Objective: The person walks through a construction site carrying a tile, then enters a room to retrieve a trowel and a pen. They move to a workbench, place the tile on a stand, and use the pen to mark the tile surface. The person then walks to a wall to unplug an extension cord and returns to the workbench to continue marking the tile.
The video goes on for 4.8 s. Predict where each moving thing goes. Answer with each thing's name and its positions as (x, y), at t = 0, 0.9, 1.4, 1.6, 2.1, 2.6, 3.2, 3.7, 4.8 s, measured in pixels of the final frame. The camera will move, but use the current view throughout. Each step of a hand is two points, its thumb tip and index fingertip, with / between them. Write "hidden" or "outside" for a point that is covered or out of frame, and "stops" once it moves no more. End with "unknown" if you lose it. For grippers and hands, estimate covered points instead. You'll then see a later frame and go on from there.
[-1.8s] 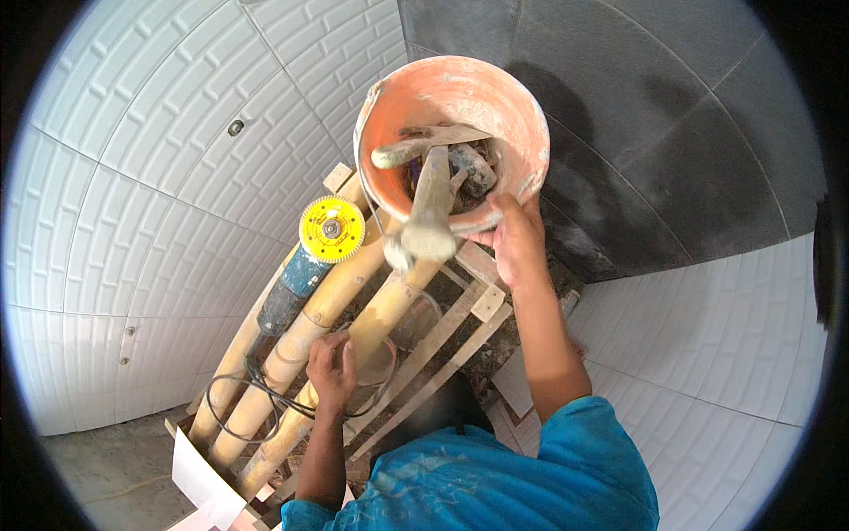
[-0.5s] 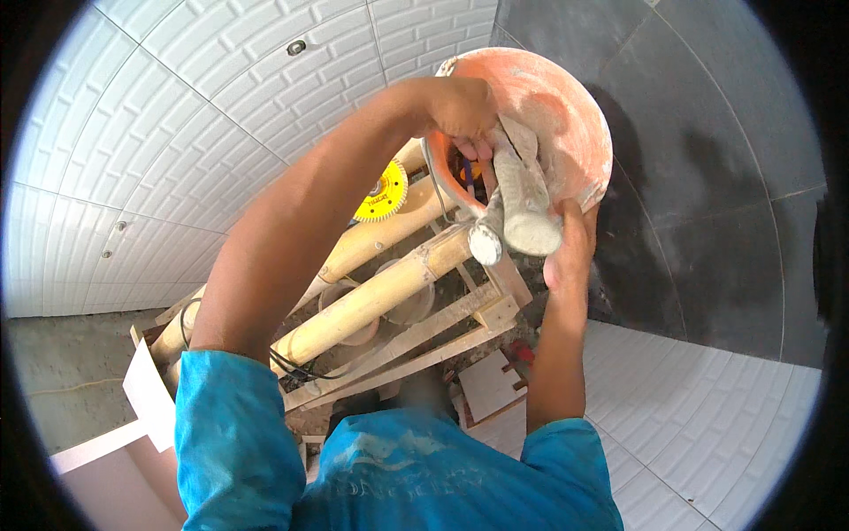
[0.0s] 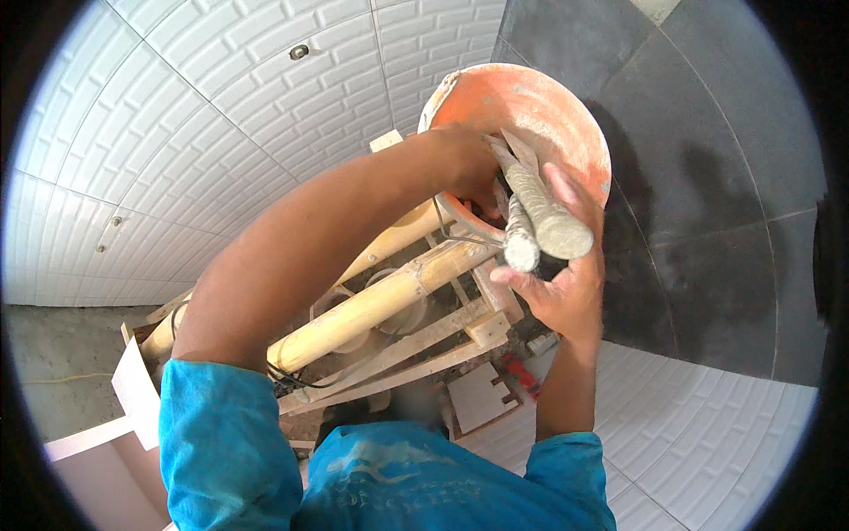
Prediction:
black tape measure: hidden hidden (483, 131) (330, 103) (221, 450) (200, 486) (201, 479) (343, 300) hidden
blue and white marker pen: hidden hidden hidden hidden (197, 458) (204, 458) (205, 485) (348, 319) (167, 390)
trowel with a thick wooden handle: (544, 210) (591, 167) (592, 175) (579, 182) (526, 275) (526, 275) (526, 275) (526, 275) hidden
hand tool with a cement-crusted silvery handle: (520, 239) (576, 188) (573, 186) (556, 192) (522, 274) (522, 274) (522, 274) (522, 274) hidden
left hand: (479, 200)/(479, 190) (485, 217)/(488, 190) (479, 159)/(444, 119) (317, 169)/(317, 149) (226, 485)/(219, 425) (205, 499)/(196, 471) (198, 484)/(208, 462) (241, 461)/(249, 451) (284, 488)/(294, 491)
right hand: (497, 271)/(561, 180) (534, 167)/(568, 137) (514, 184)/(554, 146) (519, 218)/(557, 165) (264, 437)/(248, 401) (199, 448)/(204, 439) (219, 490)/(205, 479) (325, 314)/(358, 301) (134, 374)/(141, 365)

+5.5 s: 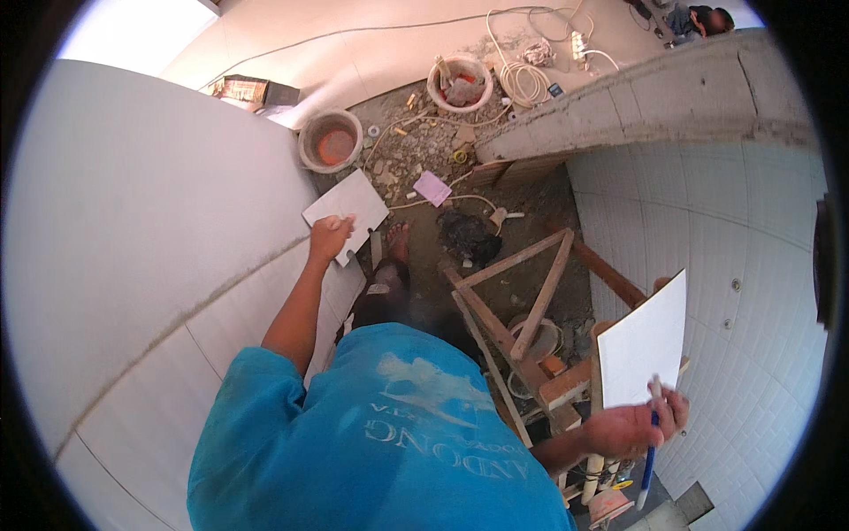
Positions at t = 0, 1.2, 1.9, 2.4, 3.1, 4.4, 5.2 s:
blue and white marker pen: (651, 449) (496, 93) (540, 387) (545, 392) (542, 401) hidden hidden
left hand: (354, 221)/(348, 234) (346, 51)/(344, 50) outside/(425, 0) (420, 14)/(421, 15) (425, 22)/(425, 24) outside outside
right hand: (662, 442)/(668, 401) (509, 115)/(515, 106) (528, 387)/(530, 396) (528, 405)/(524, 409) (535, 412)/(510, 417) (465, 26)/(479, 38) outside

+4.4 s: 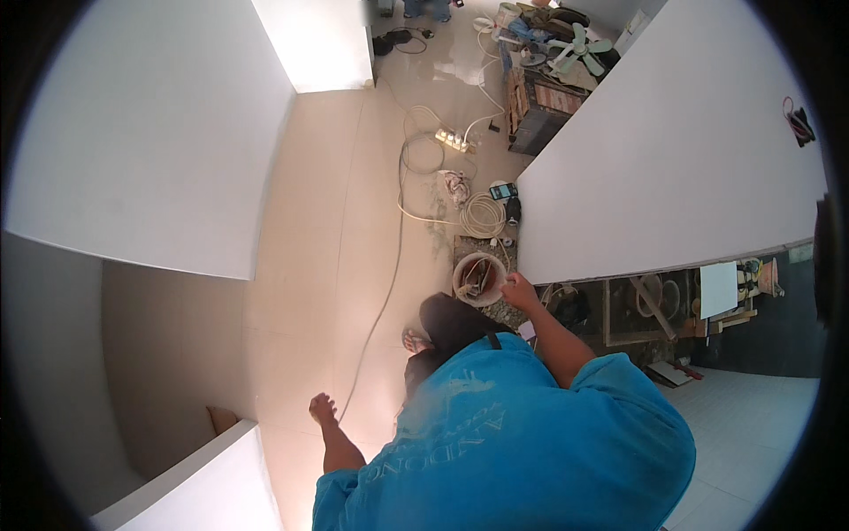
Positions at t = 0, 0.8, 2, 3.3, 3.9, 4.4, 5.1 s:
left hand: (323, 395)/(325, 394) (293, 234)/(296, 238) (328, 88)/(330, 92) (405, 30)/(405, 34) (423, 7)/(423, 10) outside outside
right hand: (501, 286)/(509, 277) (455, 187)/(461, 185) (448, 56)/(456, 57) (467, 11)/(471, 14) (469, 5)/(474, 9) outside outside

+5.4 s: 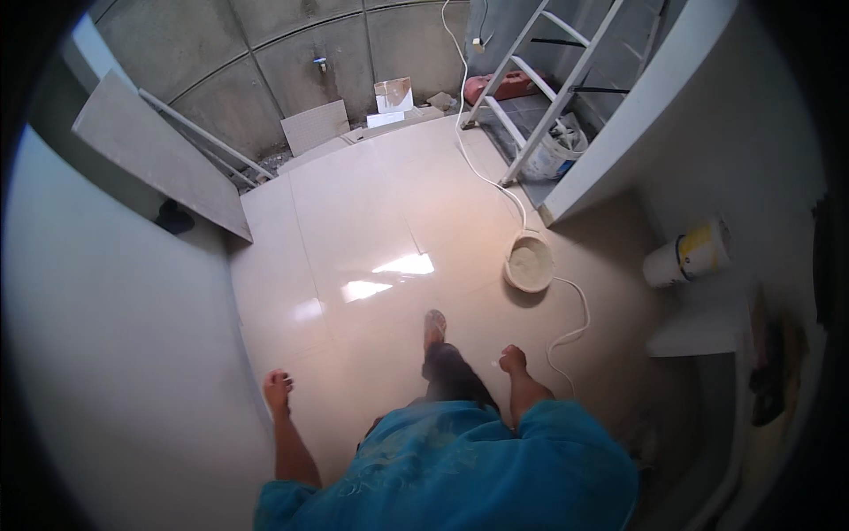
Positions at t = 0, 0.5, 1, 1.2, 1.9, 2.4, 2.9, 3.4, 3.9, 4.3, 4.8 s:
white extension socket with cord: (478, 44) (478, 44) (478, 44) (478, 44) (478, 44) (455, 24) (451, 20) (450, 20) (454, 18) (450, 26) (455, 18)
black plug with cable: hidden hidden (472, 35) (472, 35) (472, 35) (461, 14) (458, 11) (458, 10) (461, 6) (456, 15) (462, 11)
left hand: (281, 375)/(285, 375) (332, 315)/(331, 325) (364, 74)/(363, 82) (387, 60)/(386, 68) (450, 45)/(448, 46) (452, 20)/(457, 27) (450, 11)/(452, 18) (450, 10)/(452, 18) (454, 8)/(455, 16) (451, 16)/(453, 22) (458, 6)/(460, 11)
right hand: (502, 355)/(503, 351) (453, 197)/(454, 198) (463, 107)/(466, 109) (468, 84)/(469, 84) (470, 51)/(472, 49) (459, 17)/(464, 19) (455, 12)/(460, 15) (455, 9)/(461, 12) (459, 7)/(465, 9) (455, 15)/(460, 18) (463, 12)/(469, 15)

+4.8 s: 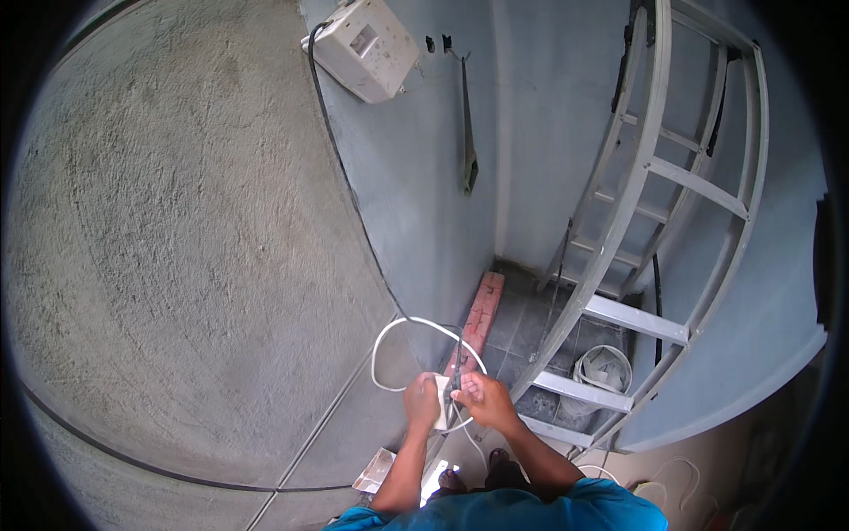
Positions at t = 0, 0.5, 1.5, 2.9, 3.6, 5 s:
white extension socket with cord: (442, 401) (389, 385) (441, 350) (428, 336) (424, 336) (354, 100)
black plug with cable: (452, 390) (509, 328) (427, 323) (377, 281) (373, 279) (250, 97)
white electrical control box: (363, 48) (363, 48) (363, 48) (363, 48) (401, 8) outside
left hand: (431, 379)/(437, 378) (384, 368)/(393, 362) (436, 316)/(428, 297) (426, 306)/(435, 293) (425, 305)/(433, 291) (341, 8)/(273, 5)
right hand: (457, 393)/(466, 382) (498, 338)/(504, 329) (429, 301)/(431, 293) (493, 83)/(488, 77) outside outside

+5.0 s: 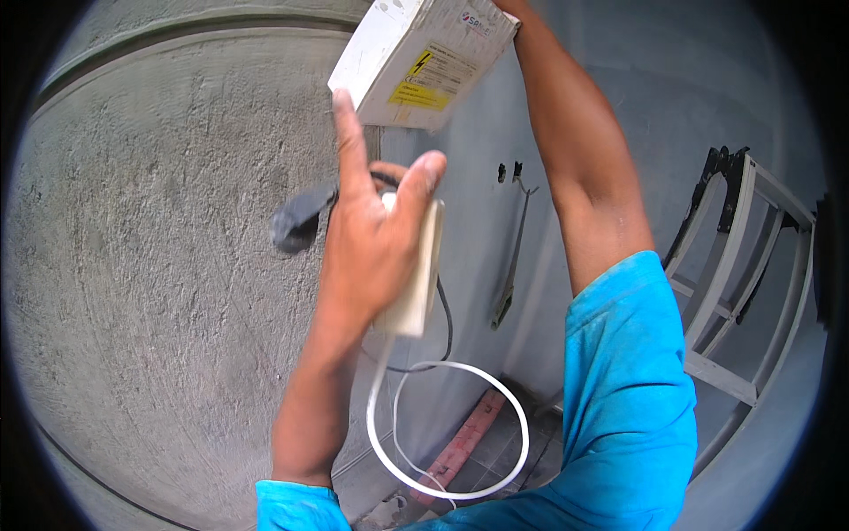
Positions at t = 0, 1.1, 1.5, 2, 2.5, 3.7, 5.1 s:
white extension socket with cord: (413, 269) (387, 189) (386, 174) (392, 188) (389, 184) (411, 283) (467, 513)
black plug with cable: (295, 226) (294, 124) (289, 113) (292, 127) (290, 124) (320, 220) (522, 418)
white electrical control box: (422, 58) (399, 89) (400, 79) (407, 86) (410, 79) (454, 103) hidden
left hand: (431, 166)/(344, 111) (410, 90)/(365, 68) (410, 77)/(359, 66) (412, 88)/(361, 74) (413, 89)/(361, 76) (419, 189)/(409, 169) (453, 478)/(466, 449)
right hand: outside (474, 48)/(475, 46) (475, 58)/(471, 57) (488, 28)/(486, 28) (474, 43)/(475, 43) (487, 34)/(478, 32) (582, 416)/(572, 405)

